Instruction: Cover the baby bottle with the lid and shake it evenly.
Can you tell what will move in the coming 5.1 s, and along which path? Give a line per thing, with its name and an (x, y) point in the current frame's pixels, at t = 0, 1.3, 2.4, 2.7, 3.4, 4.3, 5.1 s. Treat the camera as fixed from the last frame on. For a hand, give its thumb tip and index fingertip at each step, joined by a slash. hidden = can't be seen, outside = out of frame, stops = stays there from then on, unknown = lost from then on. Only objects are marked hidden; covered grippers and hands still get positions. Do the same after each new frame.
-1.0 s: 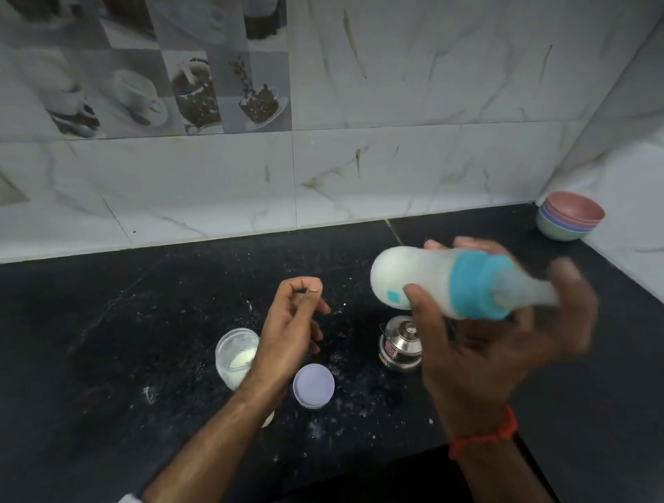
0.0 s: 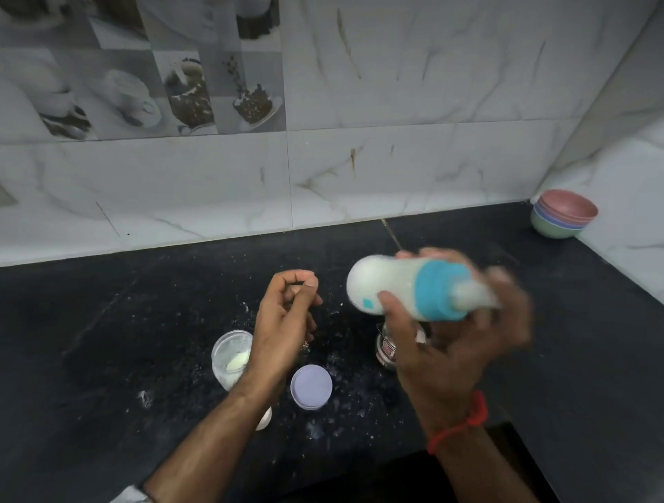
baby bottle with blue collar: (413, 288) (405, 310) (387, 325) (375, 320) (375, 306) (387, 259) (378, 262)
left hand: (311, 278)/(315, 276) (313, 282)/(317, 281) (314, 284)/(319, 283) (318, 281)/(323, 282) (308, 280)/(312, 277) (370, 287)/(354, 254) (381, 306)/(315, 233)
right hand: (374, 294)/(440, 248) (367, 330)/(463, 262) (363, 329)/(401, 272) (351, 321)/(387, 268) (357, 317)/(403, 273) (419, 223)/(434, 180) (406, 238)/(420, 194)

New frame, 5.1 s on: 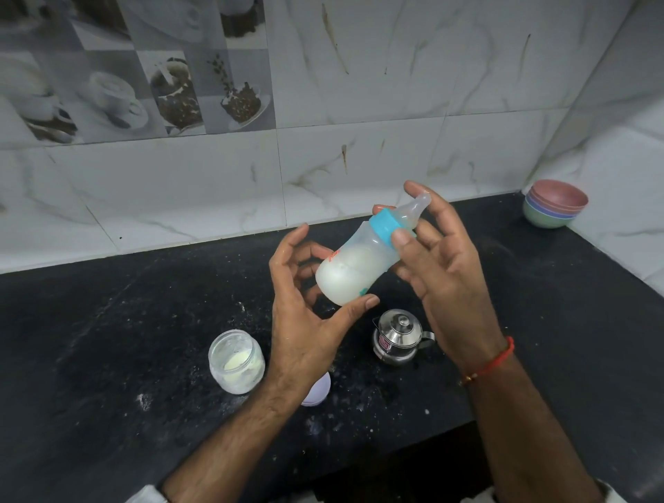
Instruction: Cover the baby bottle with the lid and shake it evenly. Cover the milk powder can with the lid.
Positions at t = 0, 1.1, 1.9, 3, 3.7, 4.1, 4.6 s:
baby bottle with blue collar: (367, 254) (322, 310) (325, 298) stops
clear milk powder jar: (237, 362) (237, 362) (234, 352) (267, 341) (278, 353) (271, 363) (257, 343)
round lavender lid: (316, 389) (316, 389) (269, 317) (301, 321) (301, 331) (296, 343) (275, 325)
left hand: (374, 299)/(306, 229) (241, 389)/(195, 349) (260, 376)/(234, 322) (293, 375)/(286, 297) (299, 388)/(295, 306) (291, 394)/(293, 313) (289, 373)/(275, 298)
right hand: (396, 231)/(409, 186) (317, 311)/(330, 271) (257, 334)/(282, 315) (295, 287)/(327, 316) (276, 326)/(307, 307) (274, 362)/(279, 305) (256, 342)/(272, 287)

